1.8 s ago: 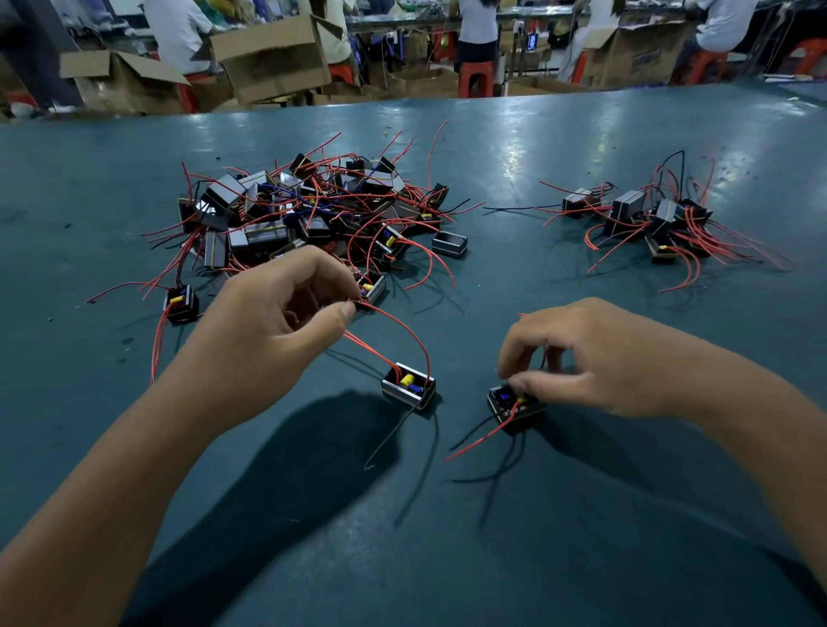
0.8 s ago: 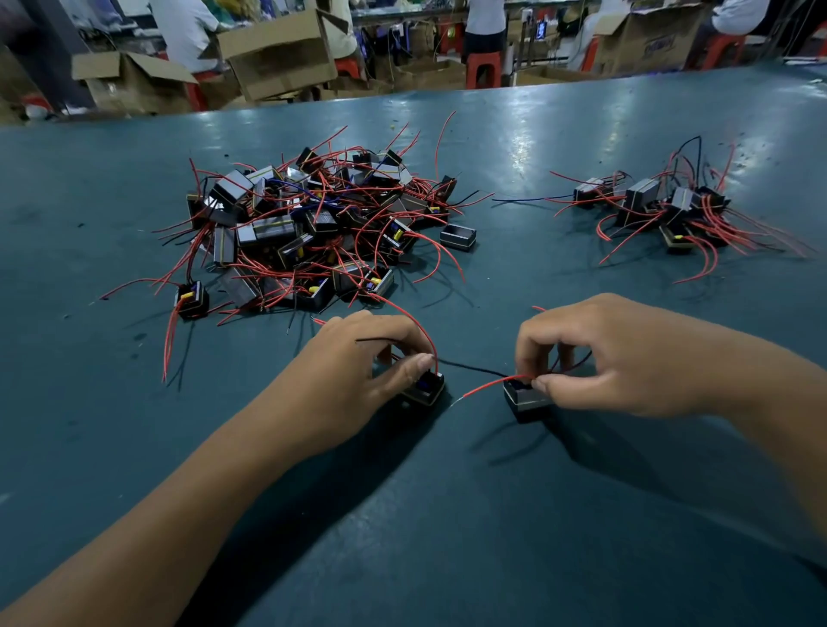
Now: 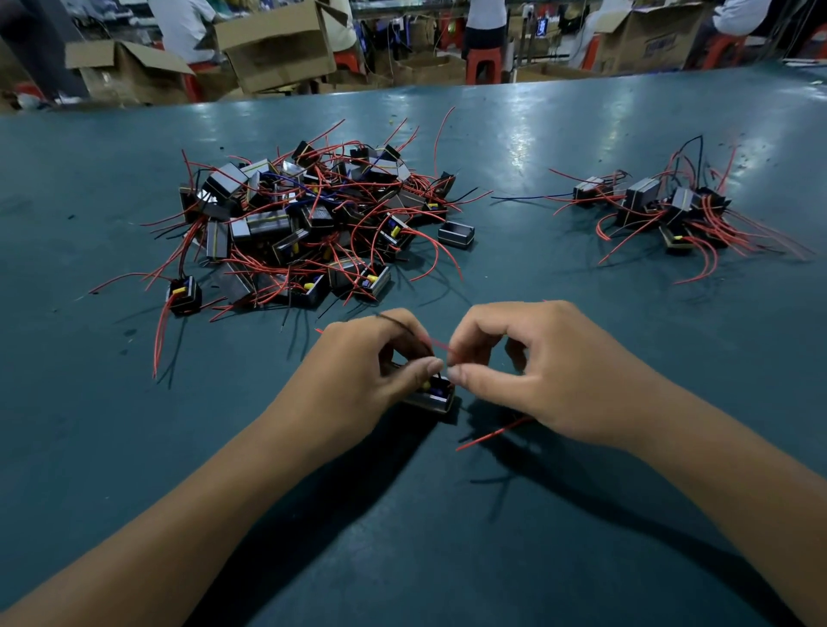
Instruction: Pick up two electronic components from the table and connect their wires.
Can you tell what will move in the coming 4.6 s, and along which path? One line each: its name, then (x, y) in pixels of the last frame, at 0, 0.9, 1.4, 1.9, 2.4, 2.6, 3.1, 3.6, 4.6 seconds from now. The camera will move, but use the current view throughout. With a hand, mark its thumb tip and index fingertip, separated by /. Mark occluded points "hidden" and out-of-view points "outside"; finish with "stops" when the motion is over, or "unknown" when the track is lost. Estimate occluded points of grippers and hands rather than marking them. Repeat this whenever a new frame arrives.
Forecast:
black electronic module with red and black wires: (430, 393) (430, 402) (437, 399) (441, 393) (421, 420) (421, 421) (423, 424) (424, 426) (419, 416)
black electronic module with red and black wires: hidden (530, 404) (551, 393) (534, 419) (542, 410) (535, 403) (531, 409) (538, 398) (541, 405)
left hand: (440, 363)/(430, 359) (455, 397)/(458, 389) (443, 386)/(460, 394) (483, 392)/(466, 368) (455, 324)/(458, 356) (449, 325)/(473, 346) (453, 336)/(452, 347) (452, 344)/(454, 349) (465, 337)/(452, 353)
right hand: (452, 375)/(458, 373) (523, 384)/(484, 359) (503, 414)/(513, 412) (510, 392)/(494, 384) (480, 351)/(486, 363) (484, 338)/(478, 347) (474, 320)/(475, 333) (487, 314)/(496, 334) (489, 339)/(499, 353)

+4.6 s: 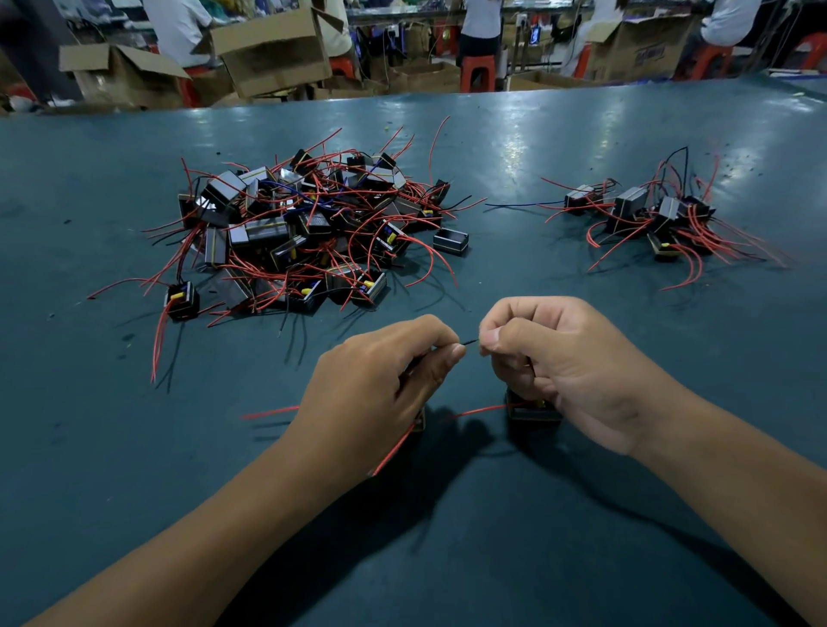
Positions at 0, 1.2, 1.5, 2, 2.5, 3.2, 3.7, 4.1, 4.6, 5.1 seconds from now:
black electronic module with red and black wires: (532, 407) hidden hidden hidden (548, 384) (535, 397) (540, 411) (545, 423) (539, 449) (539, 434)
left hand: (460, 342)/(447, 357) (450, 352)/(458, 357) (444, 351)/(453, 356) (448, 355)/(457, 361) (443, 339)/(446, 347) (452, 352)/(458, 358) (441, 347)/(448, 356) stops
right hand: (483, 343)/(492, 357) (482, 355)/(482, 357) (483, 355)/(485, 356) (488, 362)/(491, 362) (487, 330)/(489, 343) (474, 354)/(491, 359) (490, 360)/(493, 360) (475, 350)/(482, 372) (478, 351)/(498, 369) (485, 360)/(489, 363)

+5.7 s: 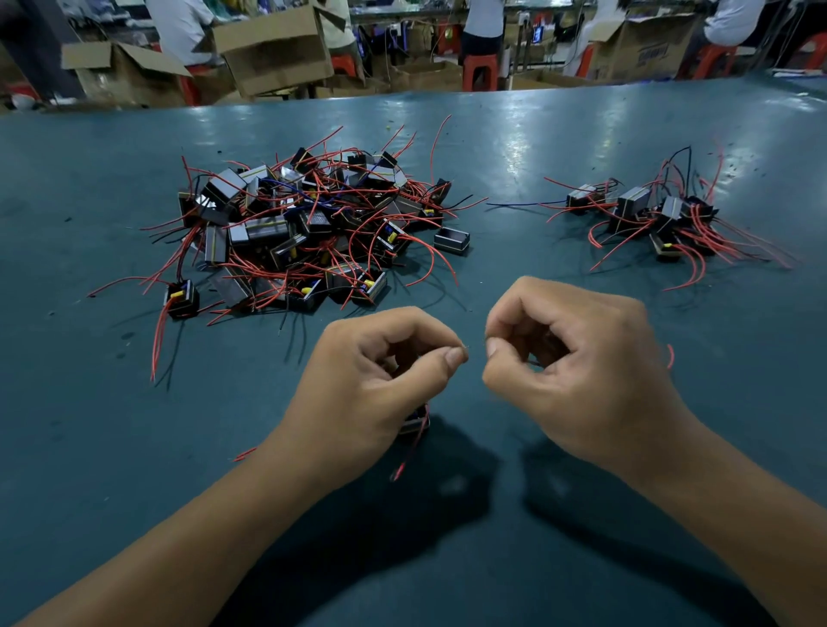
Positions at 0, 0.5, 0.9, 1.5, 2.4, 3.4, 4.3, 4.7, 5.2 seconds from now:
black electronic module with red and black wires: (412, 421) (405, 426) (407, 427) (406, 441) stops
black electronic module with red and black wires: (542, 423) (544, 412) (538, 421) (526, 437) (538, 420) (541, 424) hidden hidden hidden
left hand: (458, 353)/(459, 368) (461, 357)/(457, 365) (464, 361)/(464, 369) (477, 367)/(477, 374) (473, 377)/(467, 388) (467, 378)/(466, 384) (467, 374)/(469, 381) (460, 379)/(460, 388) (455, 367)/(455, 379)
right hand: (493, 342)/(504, 348) (460, 349)/(474, 362) (472, 362)/(485, 367) (489, 373)/(496, 370) (487, 386)/(494, 380) (478, 384)/(492, 392) (476, 385)/(488, 392) (483, 386)/(490, 391) (483, 375)/(494, 381)

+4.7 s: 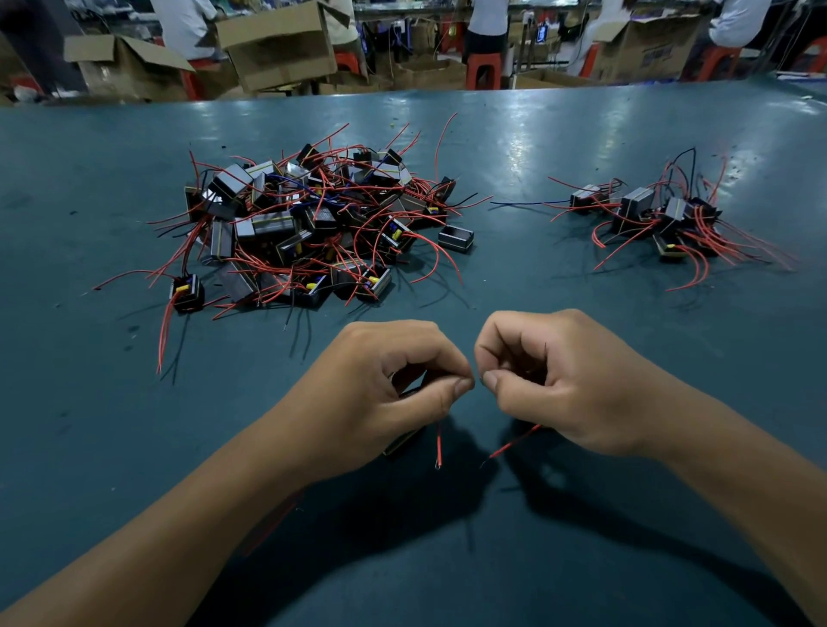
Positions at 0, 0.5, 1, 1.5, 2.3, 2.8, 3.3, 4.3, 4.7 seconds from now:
left hand: (464, 376)/(464, 385) (459, 364)/(459, 376) (431, 341)/(445, 334) (446, 349)/(442, 352) (461, 353)/(459, 355) (448, 330)/(445, 334) (445, 344)/(422, 370) (455, 344)/(441, 362) (437, 333)/(427, 358)
right hand: (486, 383)/(493, 388) (486, 373)/(497, 378) (464, 347)/(459, 344) (460, 338)/(461, 343) (459, 333)/(464, 341) (453, 341)/(459, 352) (442, 367)/(446, 375) (451, 364)/(458, 372) (453, 365)/(460, 376)

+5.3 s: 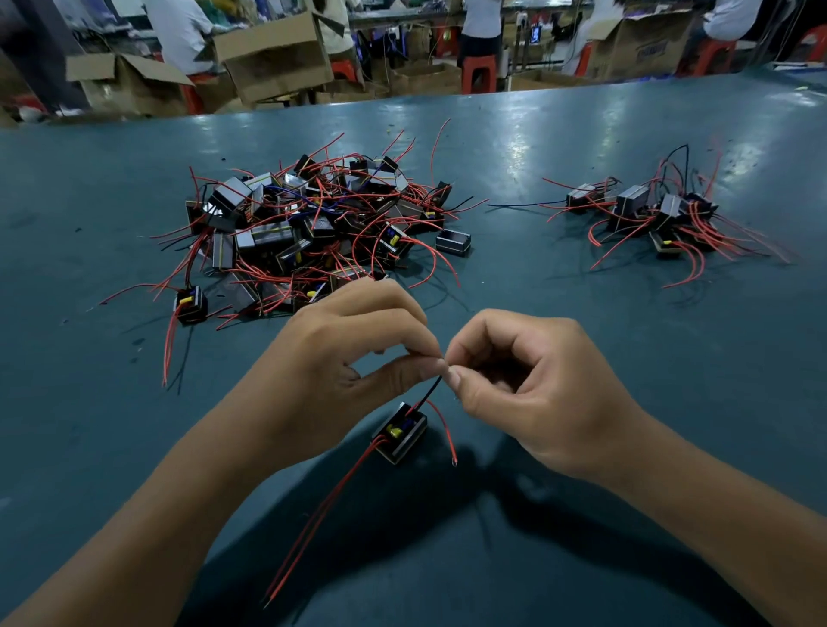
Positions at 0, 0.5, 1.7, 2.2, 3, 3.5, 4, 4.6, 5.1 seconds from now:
black electronic module with red and black wires: hidden hidden hidden hidden (515, 384) (509, 395) (504, 406) stops
left hand: (444, 355)/(432, 362) (424, 348)/(433, 336) (451, 344)/(438, 371) (430, 339)/(436, 352) (370, 405)/(426, 408) (445, 416)/(447, 403) (434, 343)/(437, 358) (444, 359)/(444, 374) (436, 366)/(434, 382)
right hand: (445, 375)/(452, 384) (449, 369)/(460, 378) (456, 362)/(463, 366) (451, 345)/(462, 357) (465, 381)/(465, 368) (439, 390)/(437, 391) (462, 338)/(462, 348) (453, 343)/(456, 359) (455, 346)/(468, 365)

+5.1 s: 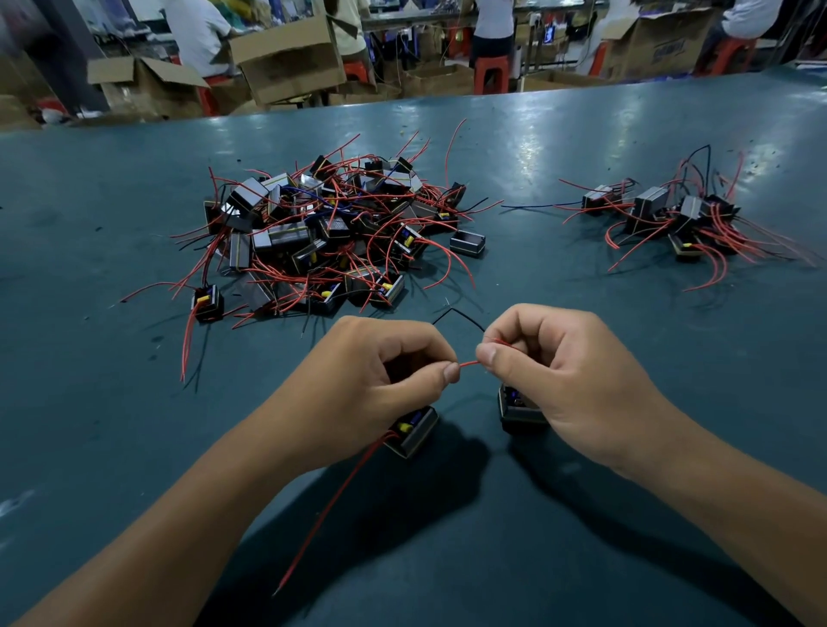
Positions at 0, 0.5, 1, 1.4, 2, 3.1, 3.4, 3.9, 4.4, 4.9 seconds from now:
black electronic module with red and black wires: (522, 408) (522, 409) (514, 411) (505, 409) (506, 409) hidden hidden hidden hidden hidden
left hand: (456, 367)/(453, 384) (450, 355)/(447, 372) (447, 345)/(447, 362) (450, 343)/(450, 364) (463, 352)/(463, 371) (466, 345)/(445, 372) (451, 334)/(451, 350) (452, 348)/(452, 342) (467, 357)/(457, 372) (460, 356)/(438, 388)
right hand: (474, 348)/(488, 368) (482, 329)/(491, 350) (478, 333)/(470, 336) (469, 337)/(471, 340) (467, 340)/(472, 348) (464, 369)/(468, 379) (467, 364)/(475, 377) (461, 379)/(471, 387) (469, 372)/(474, 383) (462, 374)/(470, 384)

